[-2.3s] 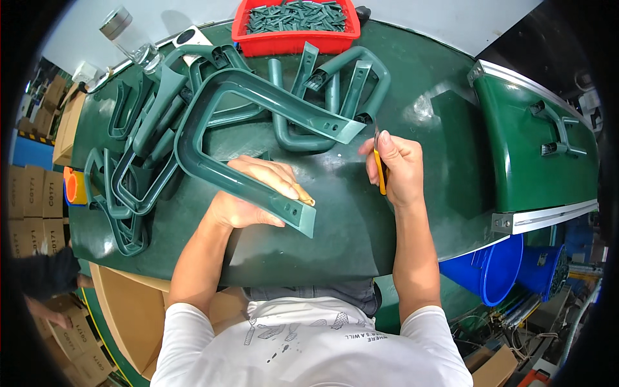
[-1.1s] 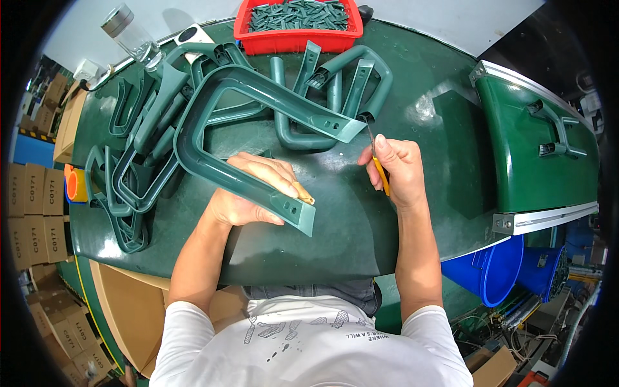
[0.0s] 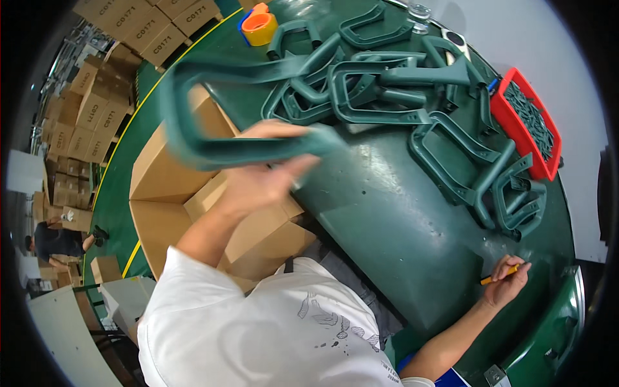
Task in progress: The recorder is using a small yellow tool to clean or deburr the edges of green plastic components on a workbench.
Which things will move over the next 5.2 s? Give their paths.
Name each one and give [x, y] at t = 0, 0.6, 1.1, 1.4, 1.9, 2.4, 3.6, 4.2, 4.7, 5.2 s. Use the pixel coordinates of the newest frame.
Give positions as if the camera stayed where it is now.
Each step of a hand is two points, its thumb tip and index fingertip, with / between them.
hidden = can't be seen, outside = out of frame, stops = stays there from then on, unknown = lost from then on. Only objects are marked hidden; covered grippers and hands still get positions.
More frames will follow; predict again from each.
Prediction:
yellow utility knife: [505, 273] [515, 276] [516, 275] [514, 277] [527, 262] [514, 251] [496, 253] [501, 253] [502, 317] [510, 247]
green U-shaped plastic handle: [177, 114] [268, 196] [269, 201] [255, 185] [247, 177] [247, 177] hidden hidden hidden hidden
green U-shaped plastic handle: [538, 206] [538, 206] [538, 206] [538, 206] [538, 206] [544, 189] [478, 231] [488, 228] [485, 211] [470, 250]
left hand: [313, 157]/[305, 133] [237, 187]/[241, 184] [259, 202]/[260, 206] [248, 184]/[251, 186] [209, 166]/[210, 161] [229, 104]/[237, 96] [486, 174]/[478, 190] [474, 230]/[471, 221] [474, 153]/[468, 170] [486, 171]/[494, 158]
right hand: [529, 265]/[509, 263] [541, 269]/[527, 265] [541, 267]/[528, 262] [540, 271]/[526, 266] [535, 241]/[533, 244] [524, 227]/[527, 225] [486, 231]/[507, 218] [498, 226]/[489, 228] [508, 302]/[514, 294] [507, 220]/[500, 214]

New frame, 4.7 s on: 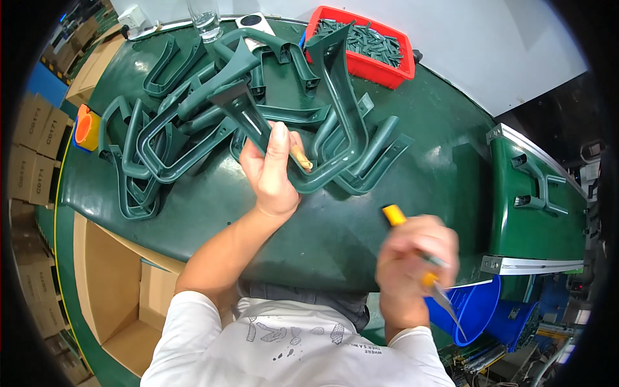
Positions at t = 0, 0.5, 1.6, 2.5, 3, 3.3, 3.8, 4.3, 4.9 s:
yellow utility knife: [418, 261] [400, 173] [374, 173] [374, 171] [386, 170] [378, 179] [376, 184] [380, 177] [376, 194]
green U-shaped plastic handle: [334, 168] [355, 206] [297, 68] [310, 73] [244, 67] [228, 76] [232, 74] [252, 79] [256, 79]
left hand: [281, 127]/[290, 146] [299, 137]/[310, 114] [338, 157]/[336, 142] [337, 161]/[335, 149] [338, 165]/[327, 130] [330, 167]/[319, 136] [333, 173]/[321, 139] [340, 184]/[330, 149] [340, 196]/[333, 155]
right hand: [414, 244]/[416, 231] [375, 153]/[367, 151] [369, 175]/[377, 168] [372, 173]/[381, 171] [382, 174]/[383, 167] [376, 181]/[377, 176] [372, 187]/[373, 181] [377, 178]/[378, 174] [378, 185]/[368, 205]

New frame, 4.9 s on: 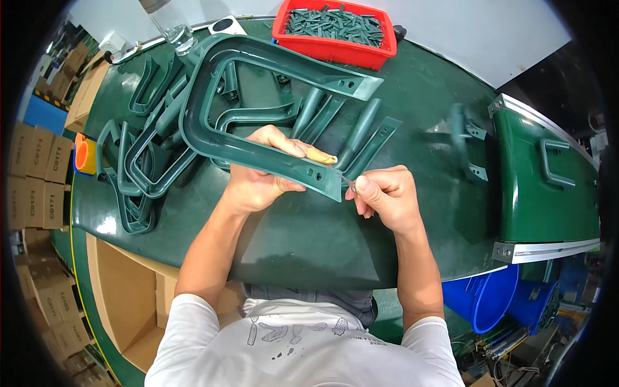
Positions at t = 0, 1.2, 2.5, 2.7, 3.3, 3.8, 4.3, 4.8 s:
yellow utility knife: [356, 188] [364, 169] [388, 145] [388, 144] [413, 150] [405, 183] stops
green U-shaped plastic handle: [199, 94] [202, 87] [223, 91] [223, 91] [226, 99] [231, 90] [232, 88] [270, 68]
left hand: [306, 196]/[296, 153] [304, 172]/[290, 140] [308, 209]/[306, 164] [307, 210]/[305, 165] [314, 237]/[312, 193] [304, 222]/[304, 180] [306, 218]/[304, 179] [307, 180]/[300, 156]
right hand: [355, 178]/[351, 200] [352, 176]/[362, 161] [381, 146]/[385, 142] [381, 146]/[385, 141] [417, 132]/[415, 132] [413, 146]/[392, 168] [414, 148]/[392, 170] [419, 143]/[403, 155]

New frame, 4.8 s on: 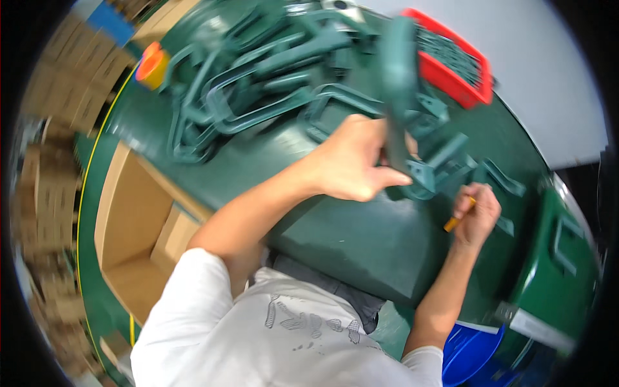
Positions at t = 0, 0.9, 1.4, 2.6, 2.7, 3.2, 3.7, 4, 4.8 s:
yellow utility knife: [461, 213] [480, 214] [506, 208] [476, 213] [460, 197] [435, 184] [424, 207] [434, 238] [424, 201]
green U-shaped plastic handle: [399, 68] [177, 223] hidden [174, 216] stops
green U-shaped plastic handle: [480, 171] [480, 171] [480, 171] [413, 167] [409, 170] [389, 186] [394, 177] [380, 155] [371, 210]
small green plastic offcut: hidden hidden hidden hidden hidden hidden hidden [441, 200] [501, 141]
left hand: [398, 179]/[402, 156] [194, 229]/[193, 234] [172, 220]/[172, 220] [411, 80]/[427, 100] [404, 87]/[421, 100] [398, 156]/[389, 133] [386, 168]/[383, 141] [360, 120]/[359, 101] [394, 140]/[410, 117]
right hand: [484, 188]/[467, 192] [510, 193]/[496, 192] [496, 199]/[499, 193] [457, 187]/[475, 167] [443, 174]/[457, 154] [427, 154]/[429, 144] [424, 166]/[414, 181] [423, 212]/[422, 208] [408, 176]/[397, 163]

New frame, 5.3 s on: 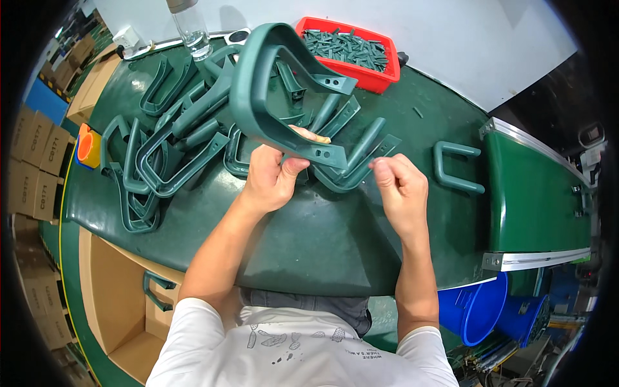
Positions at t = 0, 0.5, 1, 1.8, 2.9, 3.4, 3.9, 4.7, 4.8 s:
yellow utility knife: [373, 164] [359, 179] [361, 177] [359, 191] [377, 205] [355, 206] [368, 192] [369, 188] [369, 185]
green U-shaped plastic handle: [249, 77] [295, 93] [279, 87] [215, 91] [241, 96] [229, 87] [228, 88] [236, 88] [236, 90]
left hand: [310, 161]/[313, 137] [318, 176]/[317, 155] [322, 178]/[323, 153] [308, 177]/[313, 146] [322, 199]/[328, 171] [317, 184]/[320, 156] [318, 178]/[322, 153] [316, 181]/[318, 156] [315, 181]/[317, 156]
right hand: [375, 164]/[377, 163] [350, 180]/[361, 176] [355, 178]/[362, 174] [357, 194]/[357, 191] [377, 182]/[364, 199] [353, 208]/[352, 216] [355, 200]/[366, 187] [359, 191]/[373, 181] [361, 189]/[375, 180]

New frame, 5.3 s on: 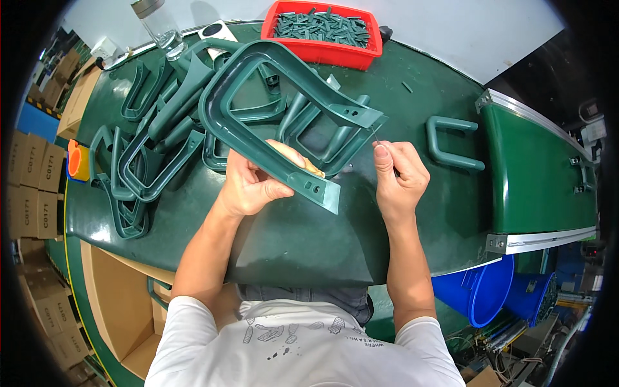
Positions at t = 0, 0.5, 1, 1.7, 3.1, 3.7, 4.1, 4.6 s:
yellow utility knife: [378, 143] [377, 143] [401, 173] [396, 185] [421, 158] [423, 159] [418, 161] [413, 150]
green U-shaped plastic handle: [220, 85] [222, 87] [228, 84] [230, 84] [145, 300] [190, 307] stops
left hand: [295, 198]/[300, 162] [293, 204]/[301, 169] [287, 204]/[295, 171] [287, 206]/[296, 173] [171, 320]/[168, 321] [168, 315]/[160, 313] [182, 310]/[184, 307] [146, 317]/[145, 316]
right hand: [374, 147]/[376, 143] [375, 145]/[379, 142] [412, 138]/[392, 147] [403, 148]/[384, 166] [437, 126]/[427, 120] [432, 128]/[423, 122] [423, 128]/[417, 121] [402, 144]/[410, 128]

